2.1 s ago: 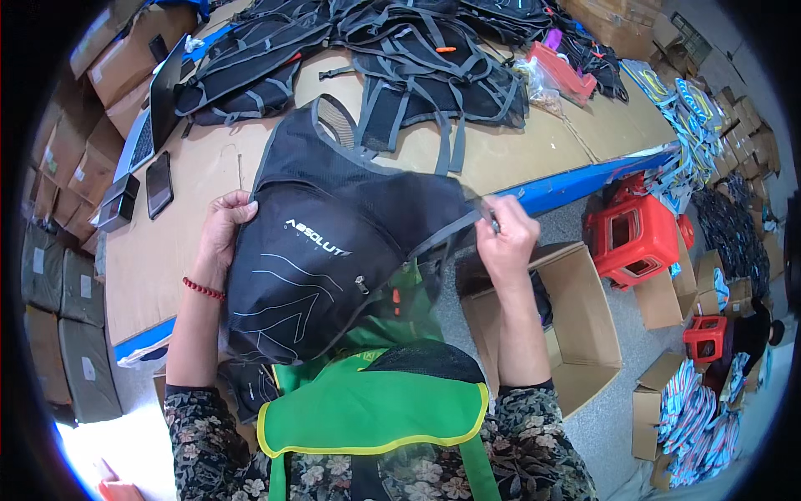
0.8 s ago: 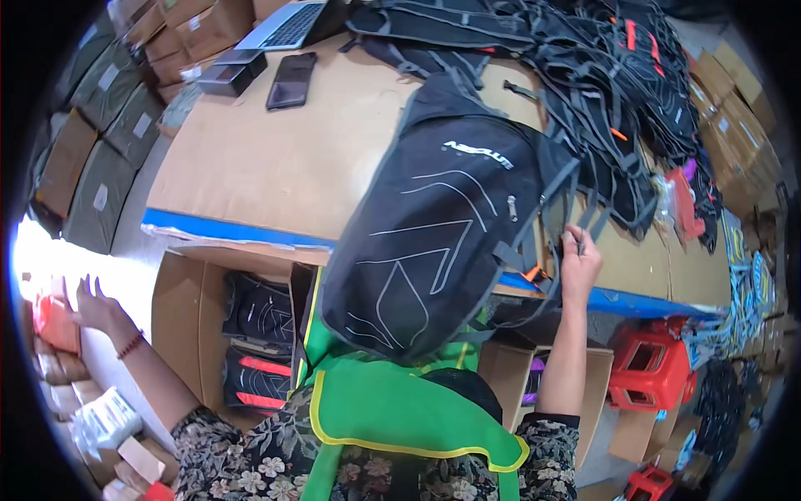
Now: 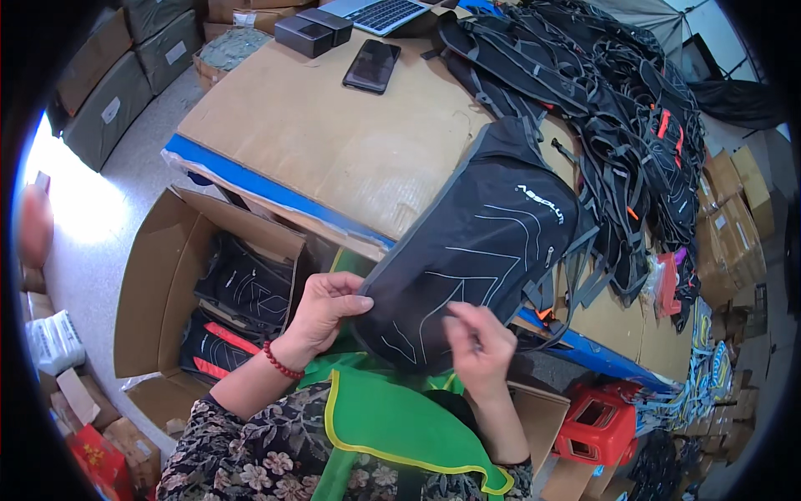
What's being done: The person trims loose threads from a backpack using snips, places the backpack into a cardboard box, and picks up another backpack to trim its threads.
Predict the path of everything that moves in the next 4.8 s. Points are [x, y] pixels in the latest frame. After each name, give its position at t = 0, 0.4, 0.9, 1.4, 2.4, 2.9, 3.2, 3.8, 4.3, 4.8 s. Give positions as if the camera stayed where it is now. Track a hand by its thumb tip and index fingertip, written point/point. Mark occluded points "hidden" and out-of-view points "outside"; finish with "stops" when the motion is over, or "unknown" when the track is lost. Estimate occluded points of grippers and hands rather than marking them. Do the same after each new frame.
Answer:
black backpack with grey trim: [473, 250] [485, 248] [484, 235] [495, 224] [466, 271] [464, 280] [463, 282] [466, 286] [455, 269] [455, 263]
small metal thread snips: [471, 336] [443, 307] [406, 268] [393, 261] [381, 236] [381, 253] [377, 258] [379, 258] [386, 231] [424, 181]
left hand: [369, 302]/[372, 290] [378, 310]/[380, 294] [373, 301]/[378, 288] [370, 294]/[374, 278] [363, 285]/[369, 272] [361, 287]/[369, 274] [361, 288]/[367, 277] [363, 290]/[368, 277] [359, 287]/[365, 275] [266, 267]/[281, 263]
right hand: [453, 321]/[455, 307] [389, 292]/[390, 281] [411, 282]/[431, 261] [406, 268]/[415, 244] [388, 253]/[390, 227] [395, 263]/[394, 239] [389, 266]/[392, 244] [390, 266]/[395, 246] [392, 242]/[396, 223] [430, 185]/[431, 183]

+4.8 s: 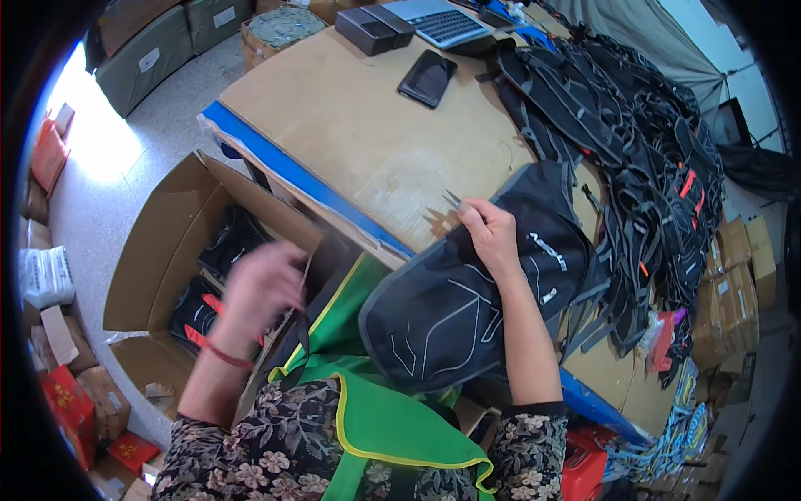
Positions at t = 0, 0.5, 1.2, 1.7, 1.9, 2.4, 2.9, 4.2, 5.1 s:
black backpack with grey trim: [469, 288] [469, 288] [484, 284] [587, 210] [637, 296] [547, 291] [519, 273] [515, 276] [510, 270]
small metal thread snips: [456, 202] [513, 182] [554, 184] [740, 172] [703, 239] [613, 333] [566, 314] [624, 280] [617, 321]
left hand: [283, 260]/[298, 257] [327, 292]/[339, 298] [373, 343]/[371, 347] [276, 240]/[303, 228] [400, 354]/[439, 343] [455, 243]/[471, 219] [473, 175]/[484, 152] [616, 251]/[613, 246] [608, 305]/[605, 308]
right hand: [461, 208]/[462, 205] [511, 189]/[493, 196] [548, 192]/[557, 185] [714, 155]/[712, 165] [735, 203]/[732, 203] [610, 322]/[609, 316] [563, 307]/[561, 302] [628, 273]/[627, 273] [616, 318]/[610, 310]

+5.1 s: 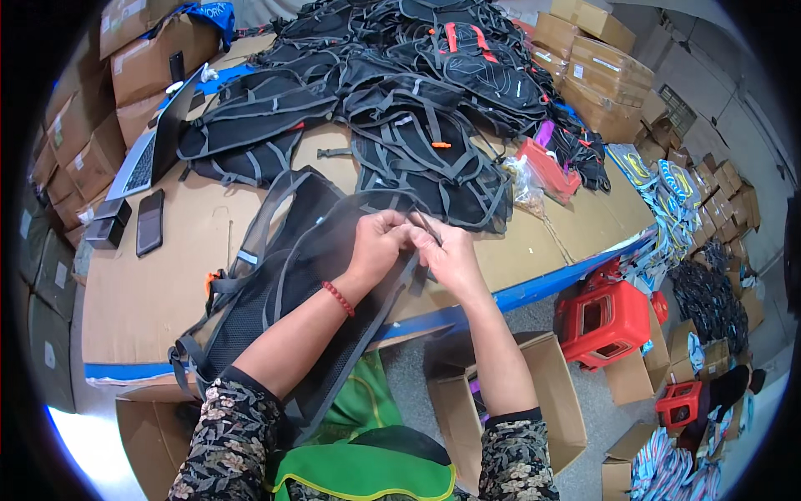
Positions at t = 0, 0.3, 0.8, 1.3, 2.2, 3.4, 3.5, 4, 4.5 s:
black backpack with grey trim: [294, 294] [296, 288] [304, 289] [305, 285] [305, 285] [303, 304] [303, 304] [303, 304] [280, 323]
small metal thread snips: [428, 229] [434, 243] [429, 261] [432, 252] [424, 255] [490, 262] [483, 259] [502, 268] [315, 284]
left hand: [408, 226]/[410, 230] [406, 232]/[410, 239] [404, 233]/[405, 241] [405, 235]/[404, 241] [406, 234]/[407, 242] outside unknown
right hand: [417, 230]/[414, 227] [438, 243]/[439, 238] [428, 266]/[441, 260] [430, 257]/[447, 261] [423, 262]/[439, 263] [471, 261]/[467, 261] [464, 257]/[460, 257] [479, 265]/[476, 263] [304, 285]/[299, 267]

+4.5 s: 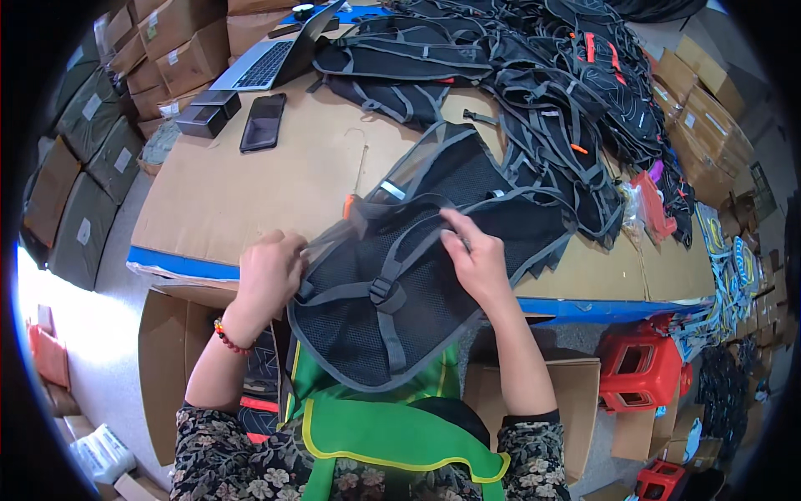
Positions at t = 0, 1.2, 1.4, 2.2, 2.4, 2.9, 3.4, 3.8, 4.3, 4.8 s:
black backpack with grey trim: [413, 263] [448, 268] [444, 277] [444, 280] [443, 280] [456, 298] [442, 313] [440, 319] stops
small metal thread snips: [459, 235] [492, 310] [488, 322] [505, 275] [496, 261] [443, 311] [584, 365] [480, 268] [469, 278] [529, 296]
left hand: [300, 260]/[301, 246] [436, 234]/[437, 223] [427, 256]/[438, 228] [398, 297]/[420, 281] [410, 311]/[429, 292] [406, 271]/[416, 258] [405, 305]/[415, 294] [409, 305]/[432, 298] [403, 320]/[420, 312] [399, 324]/[425, 313]
right hand: [447, 233]/[447, 214] [470, 309]/[467, 315] [469, 323]/[466, 331] [473, 273]/[466, 265] [465, 261]/[460, 265] [426, 303]/[430, 303] [566, 341]/[566, 334] [489, 275]/[506, 279] [471, 285]/[495, 293] [552, 274]/[549, 275]

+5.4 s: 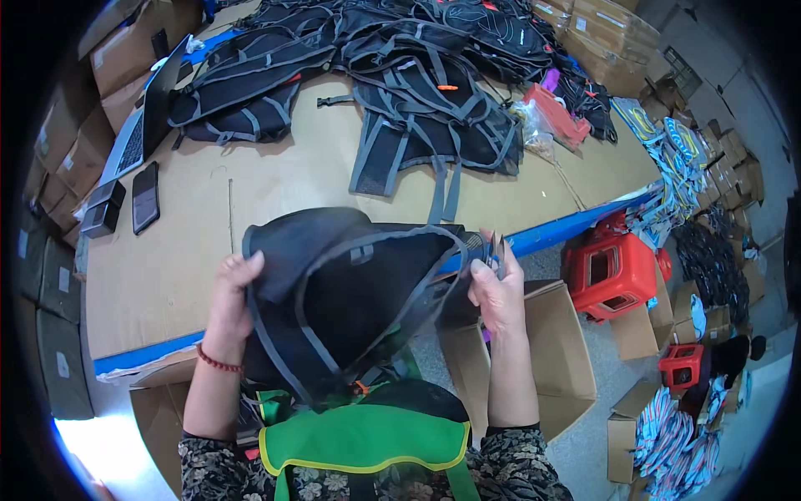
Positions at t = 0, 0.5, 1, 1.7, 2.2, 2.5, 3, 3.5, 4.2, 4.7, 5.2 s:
black backpack with grey trim: [350, 301] [300, 239] [287, 245] [288, 240] [281, 237] [280, 236] [276, 233] [278, 233] [283, 242] [276, 242] [277, 246]
small metal thread snips: [493, 254] [447, 125] [427, 198] [342, 263] [320, 279] [319, 269] [320, 268] [318, 274] [322, 281] [298, 288] [281, 301]
left hand: [263, 253]/[271, 249] [222, 141]/[235, 144] [237, 258]/[249, 237] [294, 257]/[296, 241] [293, 262]/[295, 265] [292, 269]/[296, 272] [294, 269]/[297, 267] [282, 259]/[283, 261] [284, 300]/[281, 291] [257, 299]/[248, 295] [264, 299]/[250, 299]
right hand: [479, 256]/[483, 232] [424, 133]/[431, 109] [409, 202]/[405, 199] [330, 271]/[337, 240] [317, 294]/[335, 281] [322, 282]/[335, 271] [315, 277]/[334, 270] [319, 283]/[333, 269] [309, 299]/[305, 275] [287, 314]/[309, 291] [281, 314]/[305, 300]

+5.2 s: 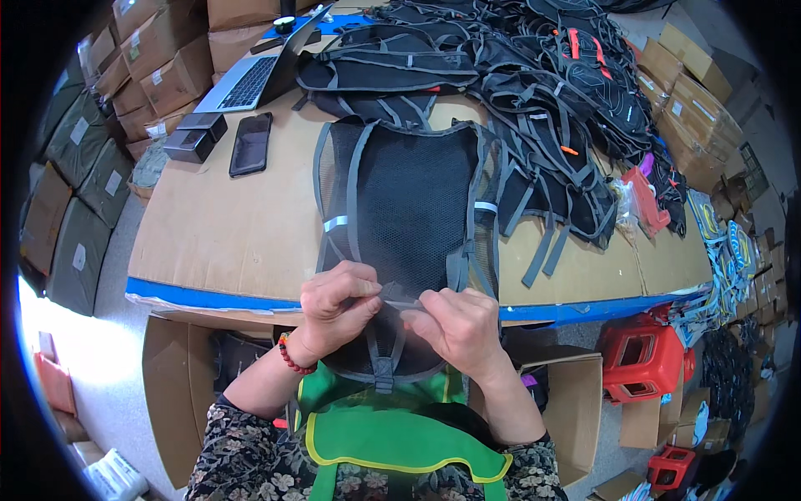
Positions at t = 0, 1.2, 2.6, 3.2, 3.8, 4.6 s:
small metal thread snips: [405, 304] [458, 285] [401, 360] [479, 357] [479, 355] hidden
left hand: [382, 296]/[372, 292] [362, 394]/[363, 391] [370, 397]/[367, 405] [322, 364]/[306, 333] [272, 326]/[263, 320] [336, 230]/[337, 236]
right hand: [404, 317]/[429, 311] [435, 282]/[442, 284] [409, 368]/[424, 359] [456, 351]/[465, 341] [457, 350]/[463, 344] [577, 337]/[566, 337]

